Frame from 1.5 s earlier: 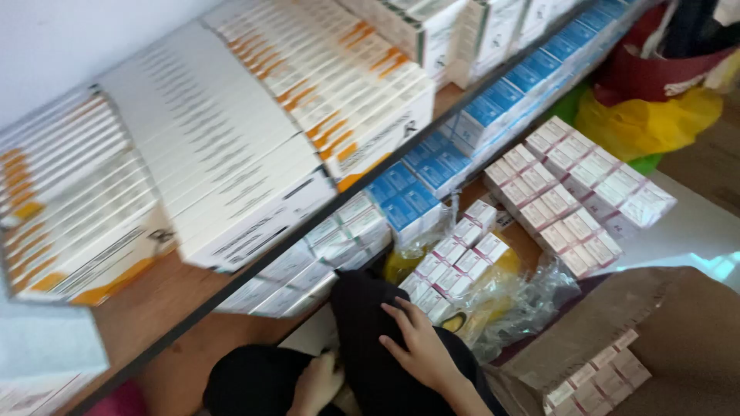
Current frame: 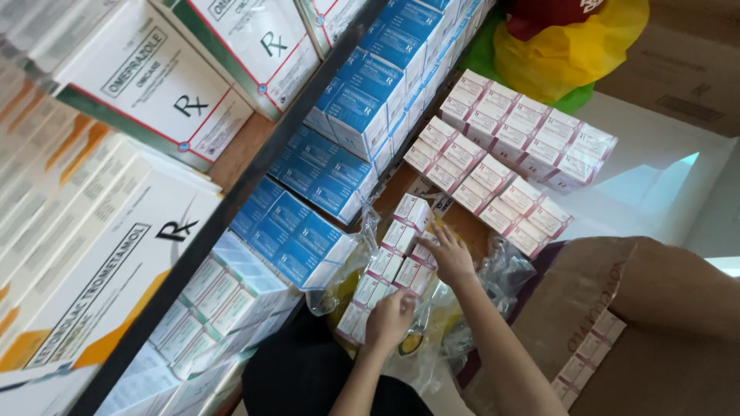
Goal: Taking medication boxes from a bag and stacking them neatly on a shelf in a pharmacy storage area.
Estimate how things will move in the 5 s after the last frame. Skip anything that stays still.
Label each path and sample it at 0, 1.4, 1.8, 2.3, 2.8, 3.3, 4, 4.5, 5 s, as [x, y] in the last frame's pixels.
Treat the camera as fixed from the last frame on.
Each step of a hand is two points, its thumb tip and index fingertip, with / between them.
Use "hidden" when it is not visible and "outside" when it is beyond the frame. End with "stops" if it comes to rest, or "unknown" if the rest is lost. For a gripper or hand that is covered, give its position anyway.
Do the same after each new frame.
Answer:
white and pink ciprofloxacin box: [429, 251] [450, 261] [442, 257] [429, 258] [398, 286] [324, 336] outside outside outside
left hand: [411, 306]/[409, 300] [448, 289]/[429, 248] [433, 263]/[427, 241] [409, 264]/[407, 235] [357, 313]/[363, 268] outside/[239, 338] outside outside outside
right hand: [436, 267]/[414, 232] [464, 275]/[454, 238] [461, 267]/[455, 235] [445, 272]/[439, 241] [415, 308]/[415, 262] [337, 382]/[338, 299] outside/[176, 372] outside outside

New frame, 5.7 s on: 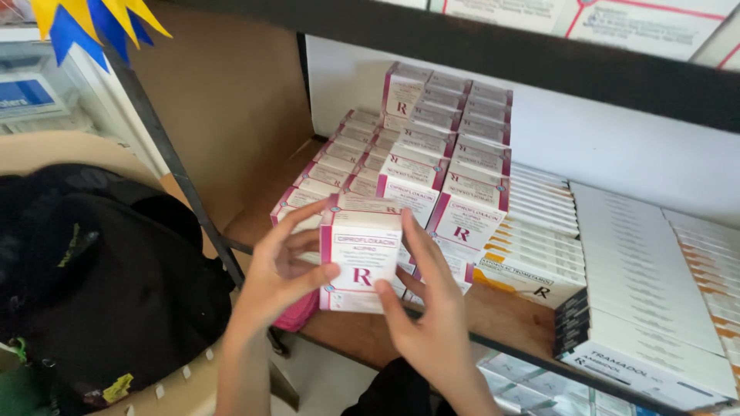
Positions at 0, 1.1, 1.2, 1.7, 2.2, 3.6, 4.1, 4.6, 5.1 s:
white and pink ciprofloxacin box: [362, 257] [337, 150] [337, 147] [365, 122] [355, 119] [351, 112] [359, 108] [383, 115] [424, 127]
left hand: [339, 272]/[326, 204] [339, 175]/[335, 110] [340, 171]/[335, 109] [369, 144]/[365, 92] [379, 146]/[367, 105] [374, 142]/[357, 97] [371, 145]/[364, 94] [332, 134]/[332, 87] [362, 330]/[369, 315]
right hand: [378, 281]/[407, 213] [354, 146]/[348, 137] [357, 151]/[347, 138] [376, 129]/[370, 103] [350, 123]/[362, 94] [340, 143]/[358, 114] [339, 142]/[361, 90] [342, 118]/[345, 94] [405, 334]/[399, 311]

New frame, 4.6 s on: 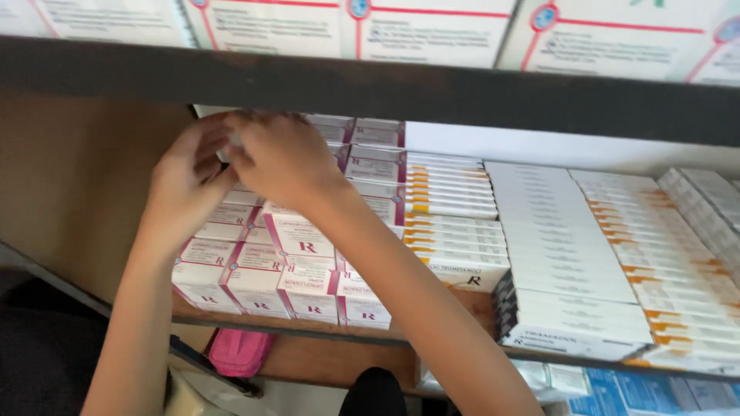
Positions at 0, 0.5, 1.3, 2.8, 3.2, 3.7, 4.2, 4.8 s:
white and pink ciprofloxacin box: [289, 146] [317, 163] stops
left hand: [235, 171]/[223, 122] [319, 370]/[324, 351] outside outside outside outside outside outside
right hand: [237, 153]/[236, 127] [349, 374]/[339, 350] outside outside outside outside outside outside

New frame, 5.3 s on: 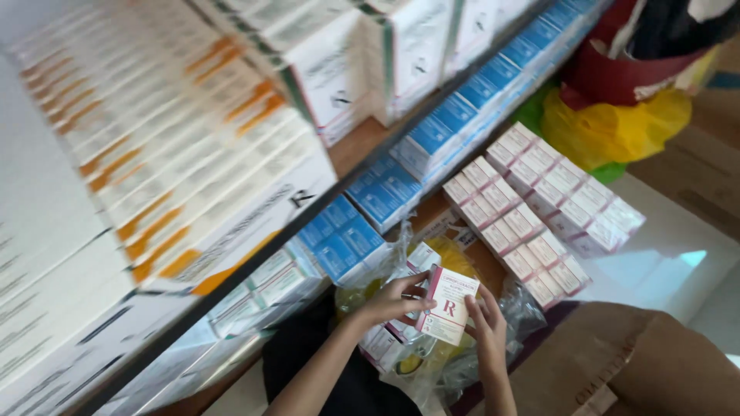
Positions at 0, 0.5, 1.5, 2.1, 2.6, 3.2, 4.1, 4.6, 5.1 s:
white and pink ciprofloxacin box: [447, 305] [392, 322] outside outside hidden hidden hidden hidden hidden
left hand: [433, 304]/[431, 272] [371, 325]/[374, 282] outside outside unknown
right hand: [472, 299]/[476, 284] [422, 312]/[437, 278] [234, 409]/[244, 338] outside unknown

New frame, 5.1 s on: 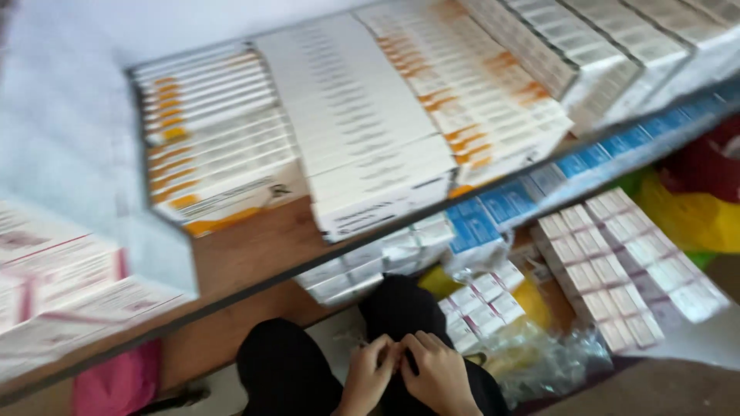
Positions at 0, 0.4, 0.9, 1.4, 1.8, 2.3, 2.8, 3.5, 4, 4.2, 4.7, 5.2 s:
white and pink ciprofloxacin box: [506, 309] [506, 309] [506, 309] [506, 309] [517, 323] [522, 332] [542, 340] [556, 331] [562, 323] [564, 315] [574, 301] [570, 290]
left hand: [400, 342]/[396, 357] [442, 339]/[431, 346] [518, 322]/[508, 320] [552, 330]/[545, 325] [520, 336]/[525, 335] [528, 320]/[528, 317] [543, 339]/[541, 310] [565, 314]/[557, 306] [577, 300]/[567, 297] [580, 293]/[569, 290] [590, 278]/[576, 269] [579, 275]/[566, 257]
right hand: [402, 357]/[407, 351] [450, 351]/[452, 345] [507, 375]/[507, 366] [559, 338]/[564, 324] [549, 332]/[546, 296] [562, 330]/[551, 304] [568, 336]/[578, 310] [597, 323]/[585, 313] [603, 318]/[592, 308] [607, 312]/[597, 301] [620, 303]/[609, 284] [613, 300]/[612, 272]

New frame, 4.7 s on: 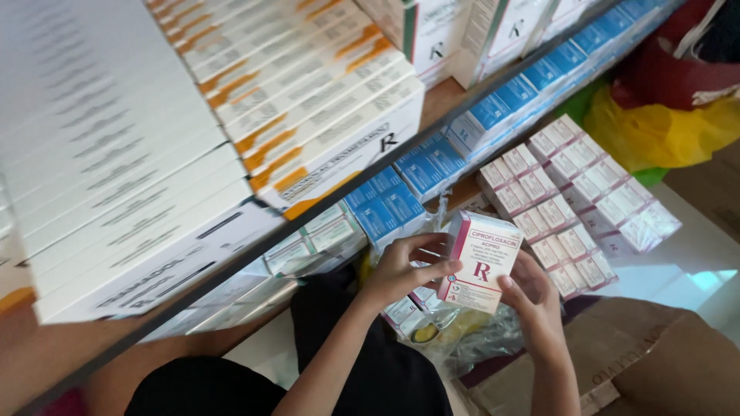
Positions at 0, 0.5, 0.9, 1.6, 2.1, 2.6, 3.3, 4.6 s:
white and pink ciprofloxacin box: [480, 263] [462, 262] [406, 249] [231, 262] [68, 314] outside outside outside
left hand: [456, 266]/[455, 245] [404, 293]/[409, 257] [277, 334]/[294, 264] outside outside outside unknown
right hand: [504, 278]/[501, 251] [476, 295]/[485, 250] [396, 300]/[413, 239] [186, 336]/[200, 255] outside outside unknown

